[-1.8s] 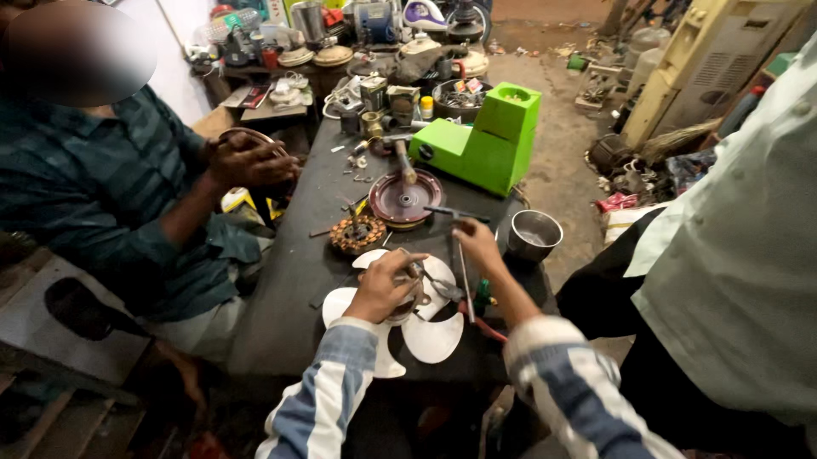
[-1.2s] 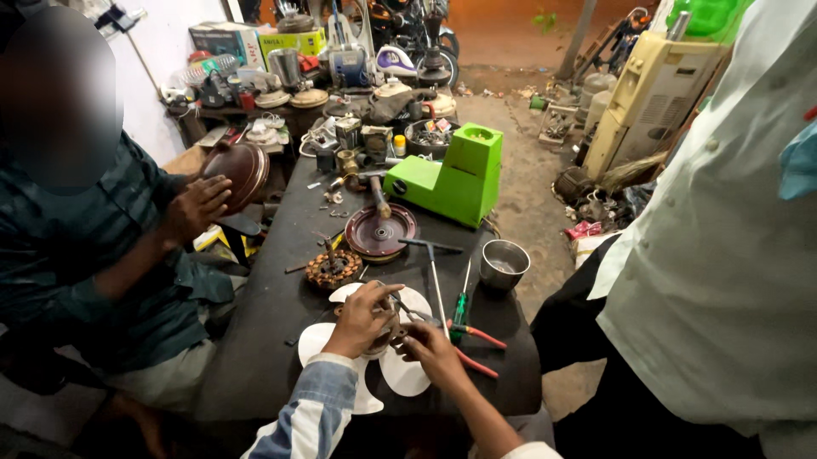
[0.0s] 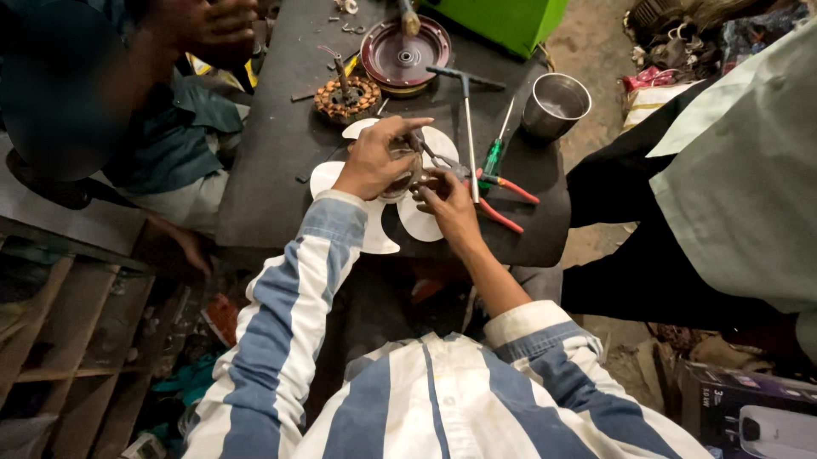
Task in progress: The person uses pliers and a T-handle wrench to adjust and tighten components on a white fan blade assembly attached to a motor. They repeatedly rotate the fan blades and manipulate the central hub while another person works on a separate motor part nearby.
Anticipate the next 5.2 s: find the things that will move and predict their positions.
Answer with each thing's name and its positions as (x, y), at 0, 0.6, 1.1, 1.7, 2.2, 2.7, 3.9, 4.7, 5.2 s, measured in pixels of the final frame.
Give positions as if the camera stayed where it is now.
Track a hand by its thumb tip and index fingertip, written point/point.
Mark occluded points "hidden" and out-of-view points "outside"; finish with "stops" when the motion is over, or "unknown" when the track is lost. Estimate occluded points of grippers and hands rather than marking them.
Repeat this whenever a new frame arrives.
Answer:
left hand: (412, 158)/(431, 119) (416, 160)/(430, 114) (416, 157)/(440, 112) (426, 167)/(462, 123) (427, 155)/(454, 118) (424, 149)/(446, 113) (427, 153)/(448, 125) stops
right hand: (423, 189)/(425, 175) (412, 192)/(426, 160) (413, 193)/(424, 166) (410, 190)/(423, 164) (411, 189)/(424, 163) (412, 193)/(424, 168) (411, 188)/(430, 155) stops

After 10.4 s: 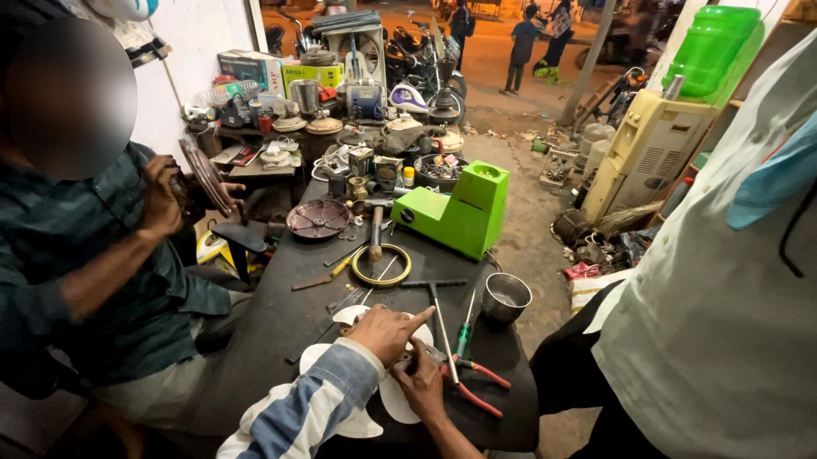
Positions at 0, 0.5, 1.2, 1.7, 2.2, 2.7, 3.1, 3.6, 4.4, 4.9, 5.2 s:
left hand: (404, 337)/(431, 305) (403, 336)/(430, 304) (405, 334)/(428, 305) (399, 325)/(413, 278) (368, 395)/(358, 352) (429, 457)/(408, 391) outside/(413, 398) (433, 457)/(410, 407) (545, 448)/(552, 366) (546, 390)/(508, 292) (461, 367)/(362, 268)
right hand: (391, 366)/(406, 336) (391, 366)/(405, 336) (393, 366)/(409, 333) (401, 363)/(417, 338) (398, 375)/(410, 343) (437, 453)/(427, 432) outside/(425, 444) (433, 455)/(429, 439) (424, 254)/(429, 237) (410, 268)/(402, 279) (409, 328)/(401, 335)

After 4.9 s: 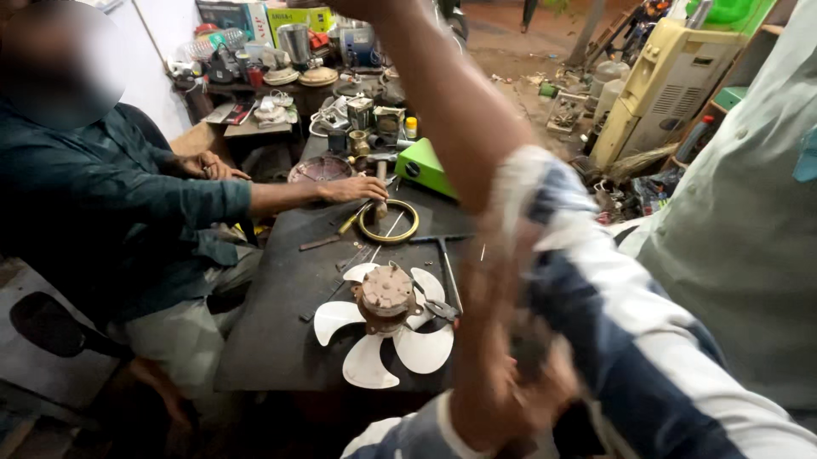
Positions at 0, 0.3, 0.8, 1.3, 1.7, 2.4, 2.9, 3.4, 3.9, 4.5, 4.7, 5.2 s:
red-handled pliers: (443, 311) (443, 311) (443, 311) (443, 311) (443, 311) (444, 338) (473, 352) (483, 358) (502, 381) (468, 331) (435, 320) (412, 308)
left hand: (560, 341)/(523, 241) (473, 320)/(367, 221) (519, 374)/(497, 297) outside/(530, 408) (377, 445)/(374, 407) (396, 386)/(358, 335) (391, 290)/(362, 261) (380, 286)/(378, 273) (376, 289)/(376, 273) (379, 287)/(377, 272) (380, 289)/(361, 270) (375, 293)/(358, 283)
right hand: (417, 230)/(408, 242) (417, 289)/(409, 296) (433, 326)/(417, 312) (358, 277)/(325, 241) (503, 361)/(503, 329) (483, 364)/(484, 327) (504, 382)/(512, 356) (505, 394)/(499, 375) (522, 415)/(514, 395) (484, 380)/(475, 361) (465, 370)/(440, 330) (441, 358)/(424, 336)

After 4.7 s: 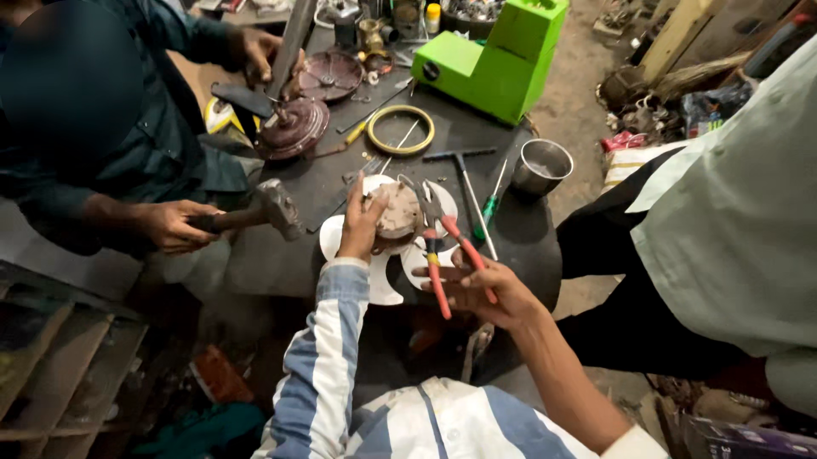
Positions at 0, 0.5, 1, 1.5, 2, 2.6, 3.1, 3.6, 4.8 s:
fan motor with white blades: (394, 222) (388, 222) (384, 223) (383, 215) (391, 223) (385, 245) (380, 273) (388, 241) (340, 202)
red-handled pliers: (444, 242) (419, 229) (402, 225) (418, 216) (456, 214) (415, 265) (426, 294) (459, 277) (453, 238)
left hand: (383, 195)/(362, 172) (378, 198)/(360, 187) (391, 224)/(376, 185) (368, 197)/(355, 182) (369, 211)/(353, 181) (365, 252)/(341, 209) (373, 289)/(336, 232) (386, 287)/(354, 185) (364, 234)/(306, 156)
right hand: (471, 283)/(446, 240) (446, 269)/(429, 247) (405, 268)/(377, 243) (427, 256)/(400, 236) (480, 244)/(474, 246) (440, 299)/(430, 295) (458, 330)/(455, 327) (500, 316)/(500, 317) (459, 175)/(465, 151)

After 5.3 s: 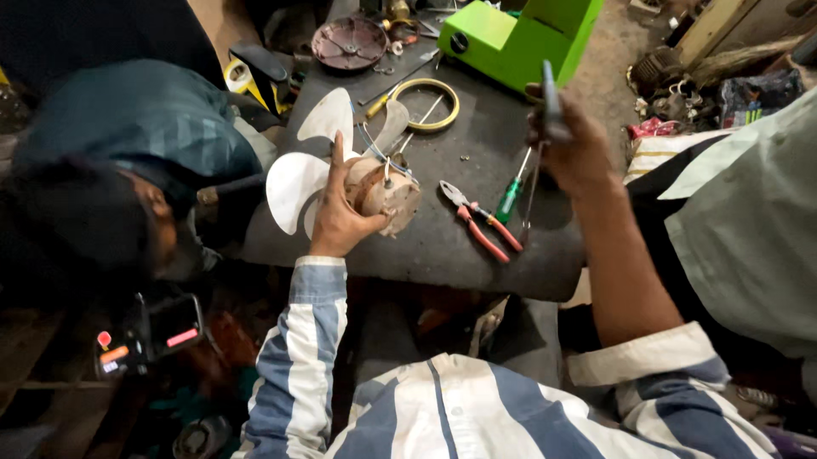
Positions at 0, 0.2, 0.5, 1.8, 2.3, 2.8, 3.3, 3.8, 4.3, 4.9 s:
fan motor with white blades: (365, 185) (370, 187) (379, 183) (387, 173) (405, 163) (409, 156) (420, 158) (440, 151) stops
T-handle wrench: (541, 147) (579, 169) (562, 206) (549, 237) (565, 234) (566, 236) (562, 260) (569, 270) (565, 257) (579, 243)
left hand: (391, 216)/(334, 134) (398, 215)/(342, 132) (404, 211)/(351, 127) (417, 195)/(372, 112) (426, 195)/(391, 105) (429, 195)/(391, 105) (445, 210)/(420, 106) (450, 193)/(462, 98) (457, 196)/(480, 105) (455, 180)/(479, 105)
right hand: (570, 100)/(539, 91) (651, 123)/(595, 123) (618, 219)/(605, 210) (631, 267)/(641, 268) (630, 278)/(656, 285) (619, 288)/(650, 293) (604, 329)/(616, 331) (586, 336)/(573, 335) (606, 356)/(580, 333) (633, 338)/(663, 301)

